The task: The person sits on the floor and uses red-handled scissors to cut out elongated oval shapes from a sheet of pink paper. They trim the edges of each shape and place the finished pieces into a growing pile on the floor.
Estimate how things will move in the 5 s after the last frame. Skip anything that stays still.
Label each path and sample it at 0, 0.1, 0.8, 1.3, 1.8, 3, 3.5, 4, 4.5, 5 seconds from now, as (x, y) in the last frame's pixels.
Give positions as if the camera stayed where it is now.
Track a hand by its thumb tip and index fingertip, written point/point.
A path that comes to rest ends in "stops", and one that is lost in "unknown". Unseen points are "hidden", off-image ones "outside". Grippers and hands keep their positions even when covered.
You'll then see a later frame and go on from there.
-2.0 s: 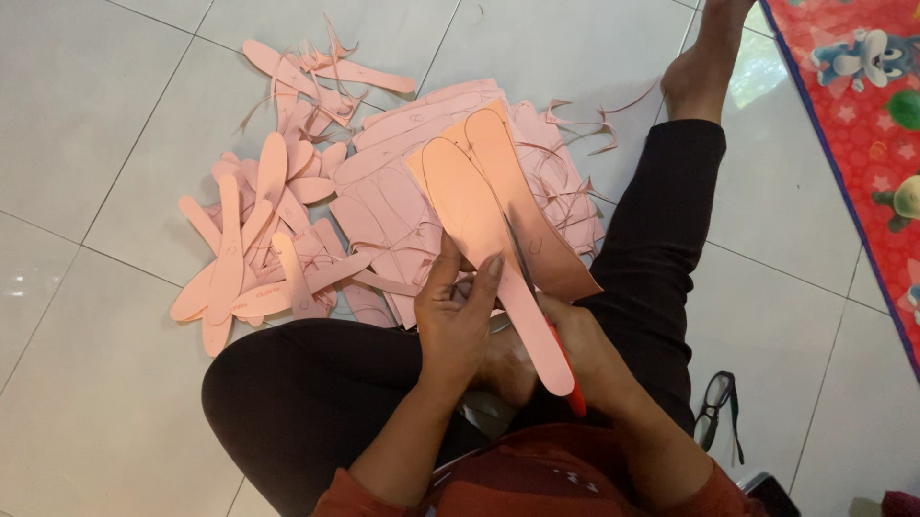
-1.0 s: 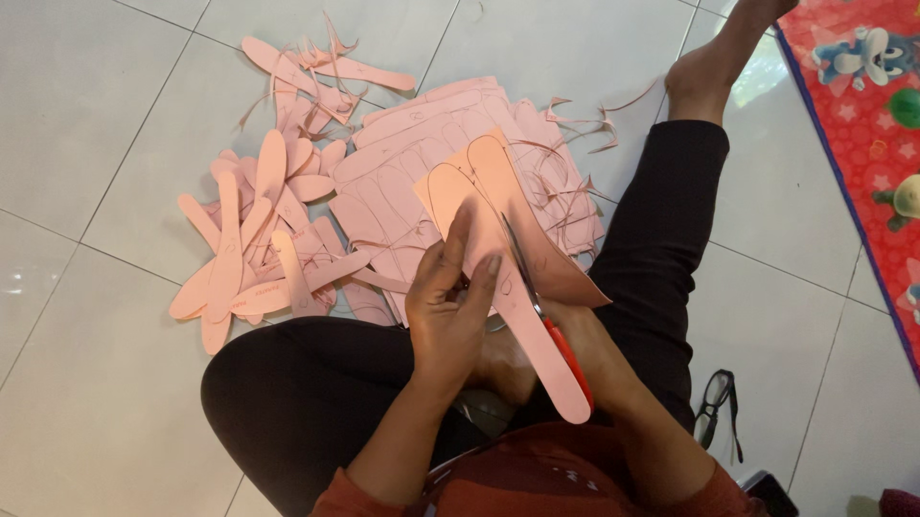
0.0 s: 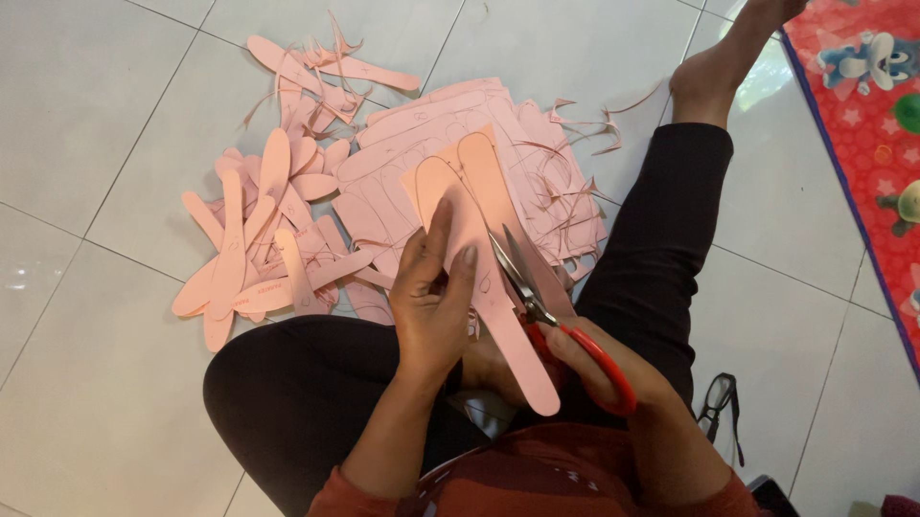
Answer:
red-handled scissors: (543, 319) (543, 320) (544, 307) (547, 302) (546, 307) (539, 296) (540, 298) (543, 302) stops
pink elongated oval paper shape: (486, 283) (489, 288) (510, 315) (508, 315) (507, 328) (504, 336) (503, 337) (500, 356) (492, 358) (483, 361)
pink paper strip with traced outline: (519, 234) (519, 238) (542, 237) (541, 239) (537, 239) (544, 240) (542, 243) (554, 257) (554, 258) (560, 267)
left hand: (473, 256)/(449, 204) (479, 260)/(457, 206) (506, 284)/(492, 226) (503, 283)/(490, 225) (496, 268)/(485, 221) (510, 284)/(503, 239) (507, 286)/(499, 241) (516, 309)/(513, 262) (511, 307)/(510, 259) (507, 312)/(510, 265)
right hand: (545, 331)/(531, 357) (545, 330)/(528, 347) (531, 308)/(525, 332) (535, 307)/(535, 344) (532, 314)/(524, 329) (530, 302)/(526, 328) (533, 299)/(530, 332) (533, 307)/(528, 329) (539, 307)/(532, 326) (545, 306)/(531, 329)

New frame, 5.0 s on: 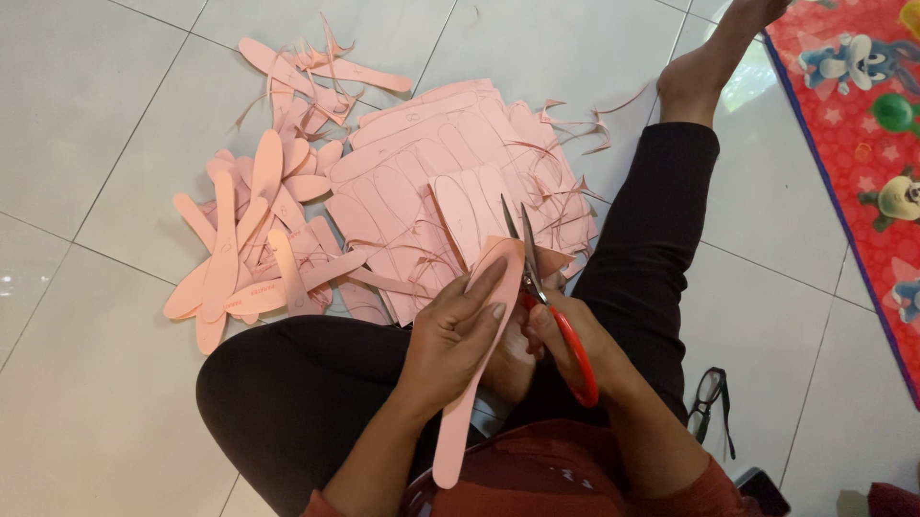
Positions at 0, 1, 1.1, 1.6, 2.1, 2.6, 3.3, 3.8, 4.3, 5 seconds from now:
pink elongated oval paper shape: (477, 359) (427, 307) (429, 311) (420, 315) (391, 291) (373, 283) (366, 266) (366, 256) (364, 221) (378, 203)
left hand: (501, 310)/(503, 264) (487, 264)/(506, 256) (486, 268)/(506, 258) (481, 275)/(487, 245) (461, 265)/(456, 230) (492, 263)/(464, 227) (492, 266)/(487, 253) (489, 266)/(487, 261) (481, 251)/(463, 242) (487, 260)/(471, 249)
right hand: (538, 303)/(525, 327) (530, 293)/(512, 301) (530, 293)/(510, 290) (535, 296)/(508, 314) (527, 307)/(519, 340) (519, 323)/(495, 305) (522, 331)/(518, 321) (522, 333)/(528, 335) (517, 327)/(524, 329) (518, 325)/(521, 327)

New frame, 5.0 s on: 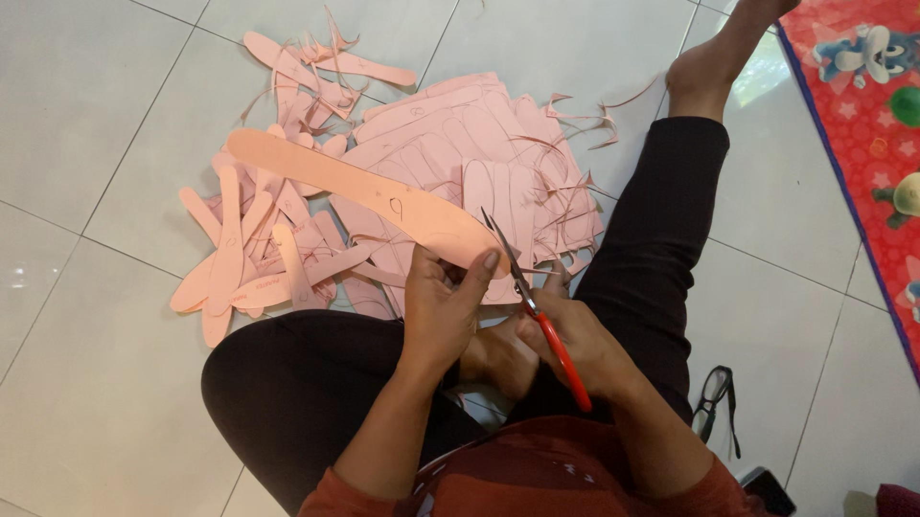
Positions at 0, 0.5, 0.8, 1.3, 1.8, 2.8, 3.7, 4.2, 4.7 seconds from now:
red-handled scissors: (532, 309) (534, 306) (533, 305) (532, 311) (532, 307) (518, 245) (550, 248) (524, 297) (531, 308)
pink elongated oval paper shape: (381, 198) (382, 189) (382, 185) (395, 189) (394, 186) (425, 184) (348, 236) stops
pink paper strip with traced outline: hidden hidden hidden hidden hidden (588, 281) (489, 265) (488, 306) (491, 319)
left hand: (491, 256)/(474, 245) (490, 252)/(484, 245) (478, 247)/(471, 238) (485, 253)/(476, 255) (481, 246)/(475, 245) (489, 252)/(486, 244) (483, 252)/(465, 220) stops
right hand: (522, 321)/(525, 324) (522, 318)/(541, 337) (520, 316)/(543, 339) (519, 325)/(524, 330) (519, 317)/(534, 338) (516, 268)/(533, 253) (518, 273)/(525, 275) (515, 323)/(505, 306) (517, 334)/(512, 319)

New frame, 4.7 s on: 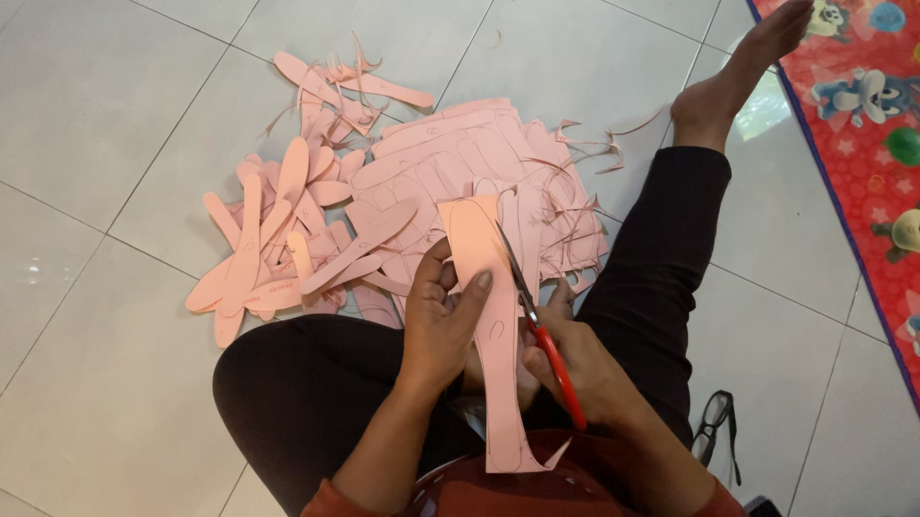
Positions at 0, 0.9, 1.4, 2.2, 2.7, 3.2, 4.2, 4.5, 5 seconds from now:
red-handled scissors: (535, 323) (543, 328) (546, 322) (544, 321) (542, 308) (543, 312) (550, 312) (563, 298) (540, 302)
pink paper strip with traced outline: (496, 332) (504, 333) (510, 345) (503, 345) (497, 355) (495, 360) (476, 364) (470, 347) (436, 322)
left hand: (487, 277)/(472, 240) (496, 281)/(479, 240) (500, 278)/(489, 246) (499, 278)/(489, 248) (505, 289)/(500, 259) (509, 294)/(506, 267) (505, 304)/(508, 275) (496, 297)/(503, 273) (501, 286)/(512, 284)
right hand: (520, 348)/(516, 334) (535, 338)/(538, 356) (534, 335)/(536, 292) (536, 326)/(537, 327) (532, 317)/(531, 332) (532, 318)/(529, 321) (546, 319)/(540, 337) (560, 300)/(548, 333) (534, 306)/(529, 289)

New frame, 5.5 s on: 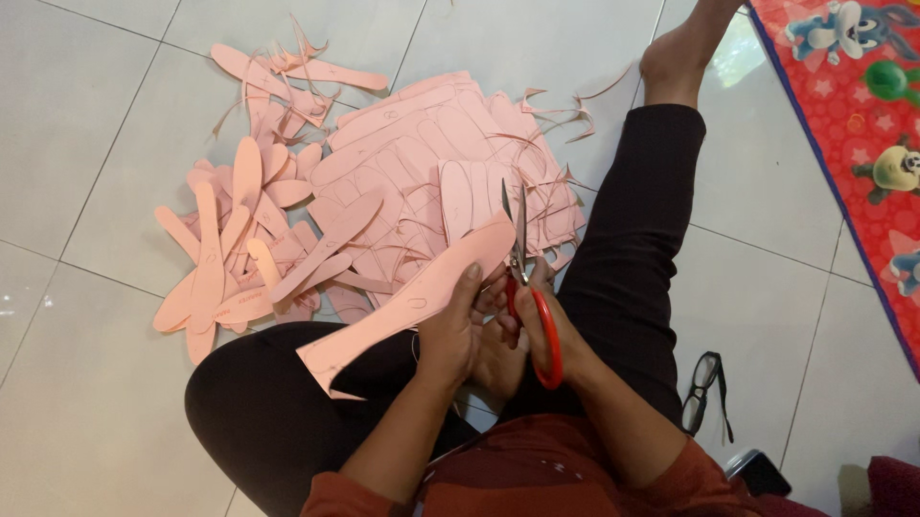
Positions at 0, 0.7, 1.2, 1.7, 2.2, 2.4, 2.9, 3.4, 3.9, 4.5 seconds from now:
red-handled scissors: (525, 284) (515, 295) (516, 298) (517, 301) (515, 307) (513, 306) (513, 309) (518, 307) (519, 309) (522, 295)
pink paper strip with traced outline: (411, 306) (372, 256) (370, 264) (370, 259) (362, 223) (363, 214) (371, 205) (372, 197) (400, 189) (423, 191)
left hand: (472, 270)/(483, 259) (443, 248)/(444, 236) (479, 260)/(483, 261) (477, 261)/(481, 257) (461, 253)/(460, 245) (460, 248)/(432, 235) (467, 257)/(435, 237) (463, 254)/(434, 235) (467, 250)/(450, 232) (456, 243)/(460, 236)
right hand: (520, 288)/(497, 297) (507, 306)/(510, 334) (507, 312)/(488, 277) (505, 315)/(501, 301) (504, 321)/(515, 326) (502, 322)/(514, 327) (504, 321)/(507, 325) (509, 317)/(525, 339) (507, 323)/(504, 319) (511, 308)/(523, 327)

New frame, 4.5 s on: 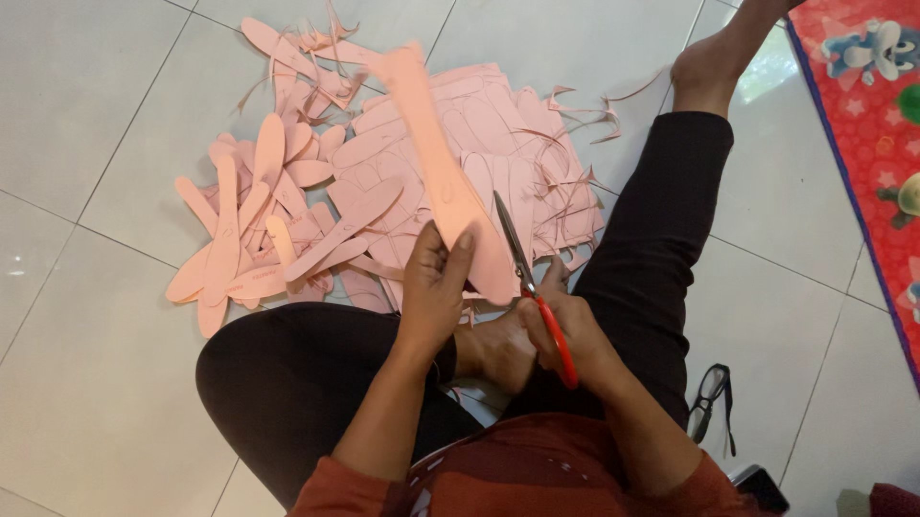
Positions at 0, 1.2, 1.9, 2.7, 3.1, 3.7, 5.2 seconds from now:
red-handled scissors: (533, 293) (530, 303) (532, 306) (532, 302) (538, 310) (543, 321) hidden
pink paper strip with traced outline: (444, 181) (457, 194) (483, 232) (477, 224) (499, 260) (499, 259) (510, 319)
left hand: (473, 236)/(477, 229) (477, 241)/(474, 220) (493, 258)/(482, 225) (482, 243)/(472, 213) (498, 259)/(483, 226) (502, 260)/(490, 230) (488, 255)/(469, 221)
right hand: (522, 305)/(532, 325) (518, 312)/(530, 327) (518, 318)/(513, 286) (528, 311)/(522, 298) (511, 319)/(505, 266) (516, 316)/(514, 286) (502, 337)/(495, 287)

